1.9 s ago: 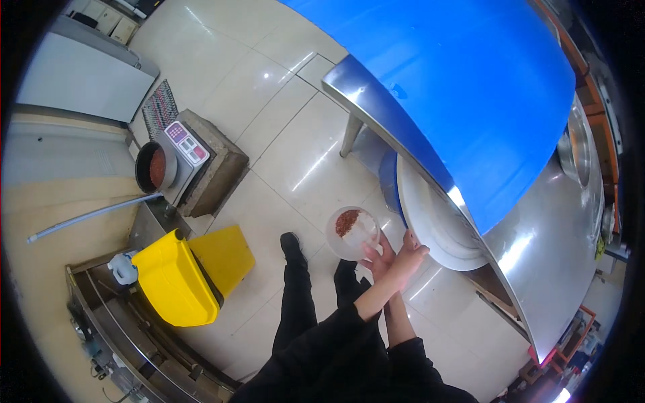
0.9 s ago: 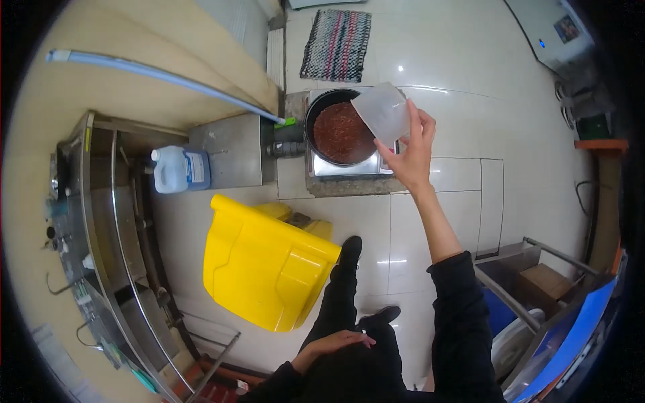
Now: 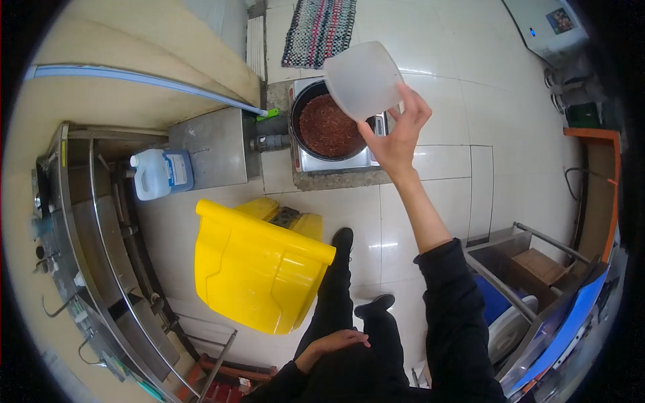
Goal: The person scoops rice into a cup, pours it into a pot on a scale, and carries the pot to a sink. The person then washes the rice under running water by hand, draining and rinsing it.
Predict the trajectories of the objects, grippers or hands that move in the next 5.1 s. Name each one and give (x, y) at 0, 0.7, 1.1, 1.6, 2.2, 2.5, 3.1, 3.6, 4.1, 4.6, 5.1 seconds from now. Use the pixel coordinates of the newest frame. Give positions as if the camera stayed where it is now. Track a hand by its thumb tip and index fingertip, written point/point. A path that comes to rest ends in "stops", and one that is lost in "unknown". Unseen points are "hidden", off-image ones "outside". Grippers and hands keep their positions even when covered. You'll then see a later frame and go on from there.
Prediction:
translucent plastic cup: (363, 81) (461, 333) (483, 356) hidden hidden hidden hidden hidden hidden hidden hidden
black pot of red rice: (329, 123) (329, 123) (329, 123) (329, 123) (330, 120) (331, 116) outside outside outside (142, 401) (134, 393)
left hand: (366, 336)/(368, 346) (381, 351)/(375, 354) (400, 371)/(391, 367) (401, 268)/(407, 267) (333, 150)/(325, 146) (321, 146)/(309, 135) outside outside outside outside (144, 402)/(146, 401)
right hand: (367, 118)/(401, 84) (459, 356)/(454, 346) (480, 375)/(477, 369) (473, 359)/(473, 354) (423, 308)/(418, 310) (427, 315)/(423, 316) (450, 358)/(453, 344) (278, 397)/(274, 386) (154, 397)/(152, 393) (85, 331)/(84, 328) (89, 329)/(85, 325)

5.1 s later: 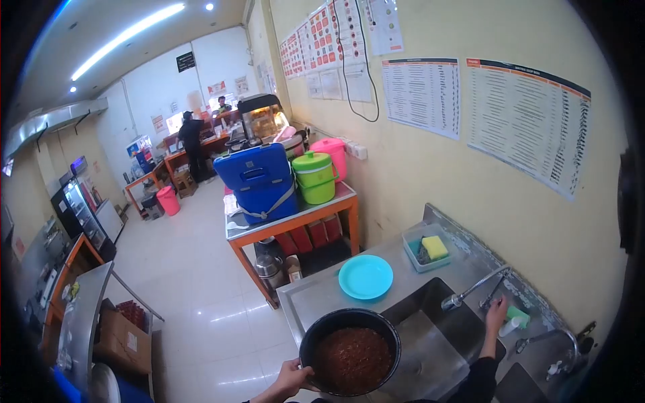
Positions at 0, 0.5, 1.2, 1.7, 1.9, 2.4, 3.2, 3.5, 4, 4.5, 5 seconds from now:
black pot of red rice: (350, 352) (335, 339) (320, 333) (321, 332) (321, 332) (325, 335) (369, 358) (417, 379) outside outside outside
flexible chrome faucet with spray head: (476, 285) (476, 285) (482, 288) (481, 289) (481, 290) (492, 300) (490, 307) (507, 310) (531, 310) (520, 315) (520, 314)
left hand: (313, 369)/(316, 365) (302, 356)/(304, 349) (290, 345)/(295, 338) (290, 346)/(295, 339) (290, 347)/(294, 340) (294, 347)/(298, 340) (329, 360)/(334, 355) (380, 374)/(388, 367) outside/(452, 401) (451, 397)/(457, 389) (512, 328)/(511, 325)
right hand: (494, 302)/(504, 296) (461, 327)/(477, 319) (451, 294)/(459, 298) (451, 296)/(458, 307) (453, 298)/(458, 310) (473, 323)/(474, 322) (486, 341)/(469, 334) (490, 331)/(497, 325) (527, 333)/(529, 332) (518, 374)/(514, 375) outside/(472, 398)

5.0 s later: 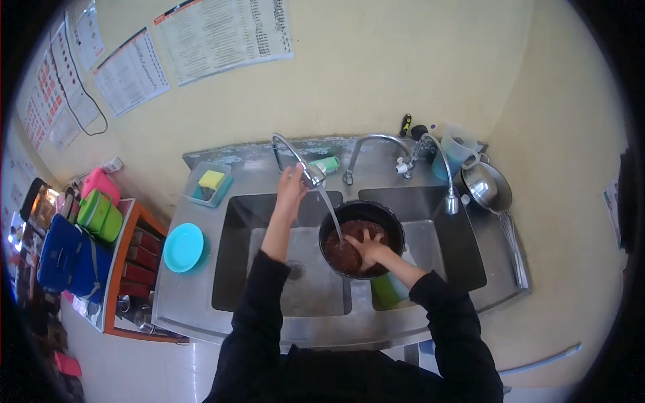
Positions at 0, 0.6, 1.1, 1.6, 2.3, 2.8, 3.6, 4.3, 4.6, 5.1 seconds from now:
left hand: (300, 170)/(300, 170) (315, 156)/(317, 159) (334, 225)/(340, 225) (342, 227)/(347, 229) (347, 217)/(350, 220) (343, 241)/(333, 229) (350, 236)/(348, 229) (350, 232)/(347, 226) (348, 240)/(340, 231) (353, 232)/(349, 218)
right hand: (362, 273)/(347, 238) (356, 245)/(356, 233) (353, 215)/(345, 217) (366, 230)/(372, 225) (355, 228)/(353, 225) (361, 233)/(367, 221) (368, 232)/(370, 217) (360, 233)/(359, 229) (365, 240)/(375, 221) (357, 231)/(354, 220)

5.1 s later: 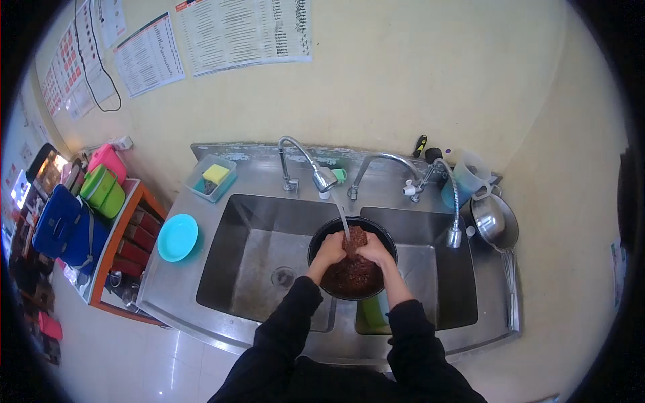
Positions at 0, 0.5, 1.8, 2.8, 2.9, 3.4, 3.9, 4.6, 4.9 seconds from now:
left hand: (347, 251)/(346, 236) (338, 259)/(337, 242) (342, 251)/(341, 242) (346, 251)/(343, 244) (348, 254)/(345, 244) (342, 277)/(337, 260) (340, 260)/(334, 253) (345, 255)/(340, 252) (336, 270)/(332, 267)
right hand: (352, 251)/(351, 238) (355, 258)/(360, 240) (356, 248)/(358, 245) (356, 248)/(363, 238) (358, 252)/(365, 238) (354, 275)/(356, 260) (363, 258)/(370, 244) (361, 254)/(361, 253) (369, 273)/(371, 269)

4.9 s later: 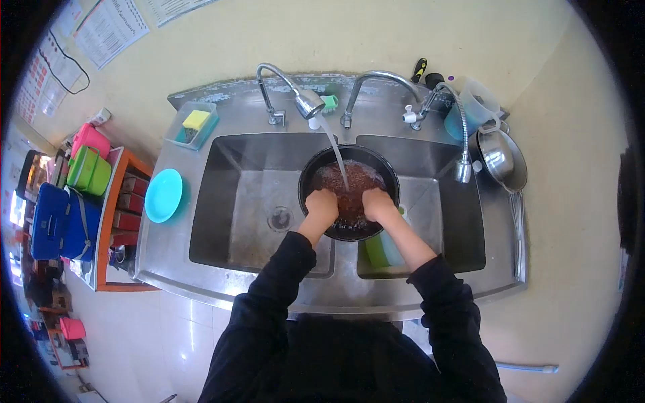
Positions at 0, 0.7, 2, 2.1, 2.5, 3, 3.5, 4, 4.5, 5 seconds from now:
left hand: (331, 208)/(327, 204) (337, 199)/(335, 194) (340, 228)/(344, 221) (346, 221)/(345, 214) (338, 207)/(332, 198) (341, 205)/(341, 181) (333, 199)/(327, 186) (345, 191)/(346, 183) (330, 199)/(326, 188) (338, 183)/(335, 176)
right hand: (369, 209)/(371, 205) (355, 182)/(363, 181) (355, 220)/(357, 213) (353, 211)/(354, 205) (360, 197)/(374, 183) (348, 199)/(344, 188) (359, 196)/(372, 180) (345, 186)/(343, 184) (364, 193)/(372, 176) (345, 181)/(341, 180)

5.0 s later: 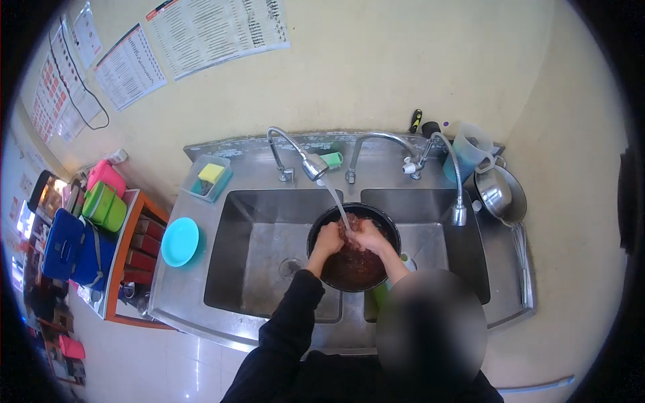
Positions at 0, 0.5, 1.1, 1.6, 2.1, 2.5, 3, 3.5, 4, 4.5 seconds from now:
left hand: (344, 236)/(341, 229) (336, 253)/(330, 238) (344, 241)/(337, 239) (338, 261)/(338, 250) (345, 243)/(339, 240) (337, 244)/(332, 239) (346, 236)/(347, 228) (340, 240)/(338, 236) (342, 237)/(353, 238) (328, 243)/(333, 238)
right hand: (349, 235)/(346, 234) (370, 247)/(374, 230) (349, 232)/(353, 233) (366, 253)/(366, 239) (356, 240)/(357, 239) (359, 247)/(375, 227) (346, 231)/(347, 230) (361, 248)/(371, 232) (355, 252)/(352, 247) (354, 230)/(364, 227)

